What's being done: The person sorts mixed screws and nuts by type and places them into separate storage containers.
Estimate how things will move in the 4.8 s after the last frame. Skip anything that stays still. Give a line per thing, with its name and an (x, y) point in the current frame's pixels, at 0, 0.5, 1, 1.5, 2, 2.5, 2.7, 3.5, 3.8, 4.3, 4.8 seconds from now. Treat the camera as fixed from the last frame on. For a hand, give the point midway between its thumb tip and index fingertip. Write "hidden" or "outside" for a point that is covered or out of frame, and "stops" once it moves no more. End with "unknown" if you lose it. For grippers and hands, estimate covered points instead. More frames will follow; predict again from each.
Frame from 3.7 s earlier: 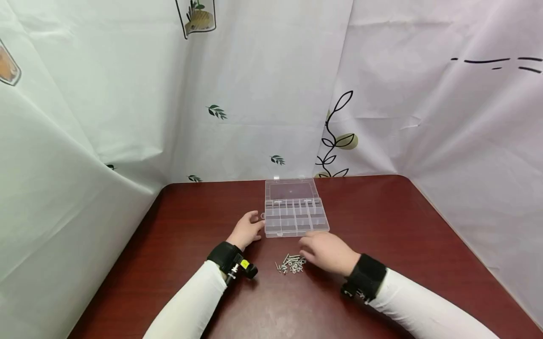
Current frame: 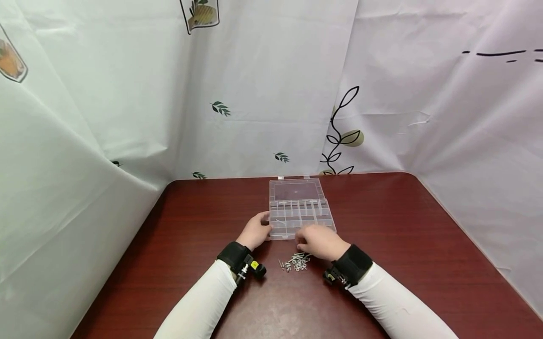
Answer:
long silver screw: (300, 253) (299, 254) (297, 252) (297, 251) (296, 250) (293, 241) (293, 228) (278, 216) (276, 218) (277, 219) (278, 224)
right hand: (301, 250) (306, 255) (307, 254) (304, 254) (305, 253) (302, 245) (299, 233) (280, 217) stops

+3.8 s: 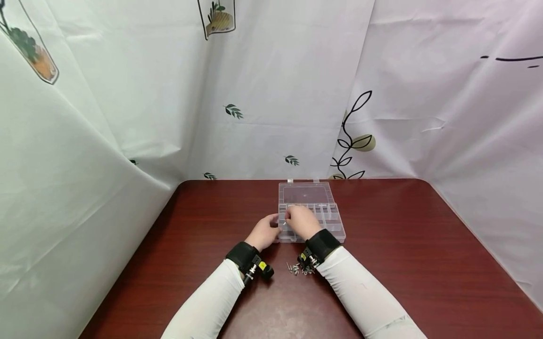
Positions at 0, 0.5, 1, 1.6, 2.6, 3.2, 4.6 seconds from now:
long silver screw: hidden hidden hidden (305, 258) (304, 257) (307, 248) (289, 218)
right hand: (289, 223) (289, 222) (290, 223) (304, 244) (316, 259) (317, 252) (291, 219)

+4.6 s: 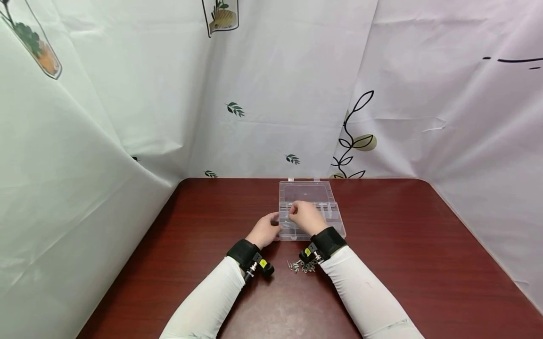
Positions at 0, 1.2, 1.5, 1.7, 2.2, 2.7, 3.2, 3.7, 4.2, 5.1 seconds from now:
long silver screw: hidden hidden hidden hidden hidden hidden hidden (303, 258) (304, 257) (300, 234)
right hand: (292, 217) (289, 220) (293, 224) (299, 229) (307, 247) (322, 255) (311, 261) (309, 263) (310, 262) (303, 239)

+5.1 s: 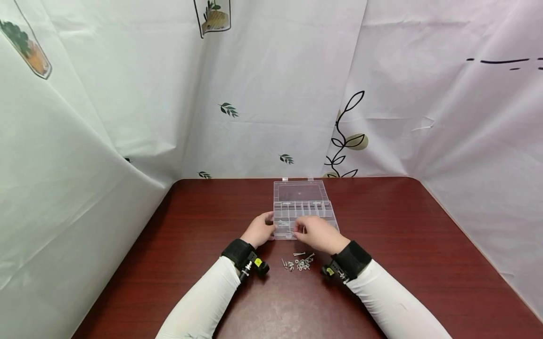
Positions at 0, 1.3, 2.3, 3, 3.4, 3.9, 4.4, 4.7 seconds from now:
long silver screw: (294, 233) (282, 219) (284, 220) (284, 220) hidden hidden hidden hidden
right hand: (297, 237) (285, 219) (299, 230) (307, 248) (305, 255) (306, 256) (308, 255) (305, 250)

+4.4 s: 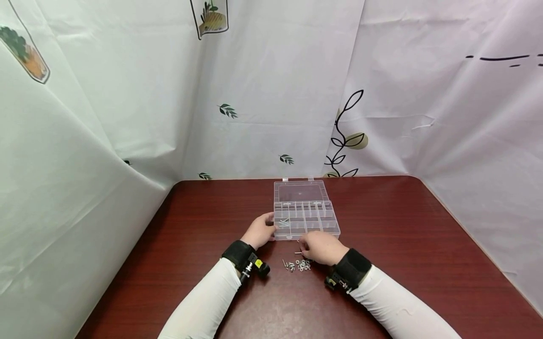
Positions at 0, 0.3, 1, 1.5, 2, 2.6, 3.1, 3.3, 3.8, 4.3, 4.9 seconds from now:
long silver screw: (299, 252) (298, 247) (292, 225) (283, 217) (283, 219) (282, 220) (283, 223) hidden hidden hidden hidden
right hand: (308, 255) (306, 251) (297, 230) (289, 219) (288, 219) (287, 220) (293, 230) (299, 238) (313, 252) (317, 258) (316, 258)

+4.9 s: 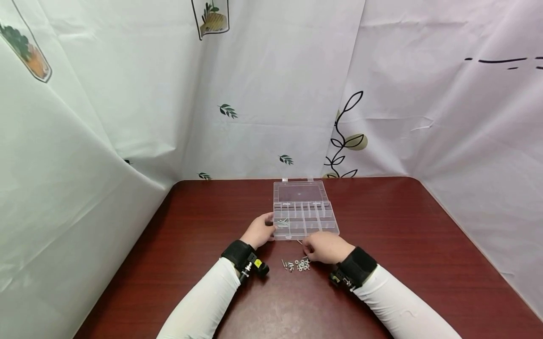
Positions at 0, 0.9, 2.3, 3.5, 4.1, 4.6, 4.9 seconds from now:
long silver screw: (306, 253) (303, 250) (282, 226) stops
right hand: (315, 258) (312, 253) (287, 231) (287, 232) (302, 244) stops

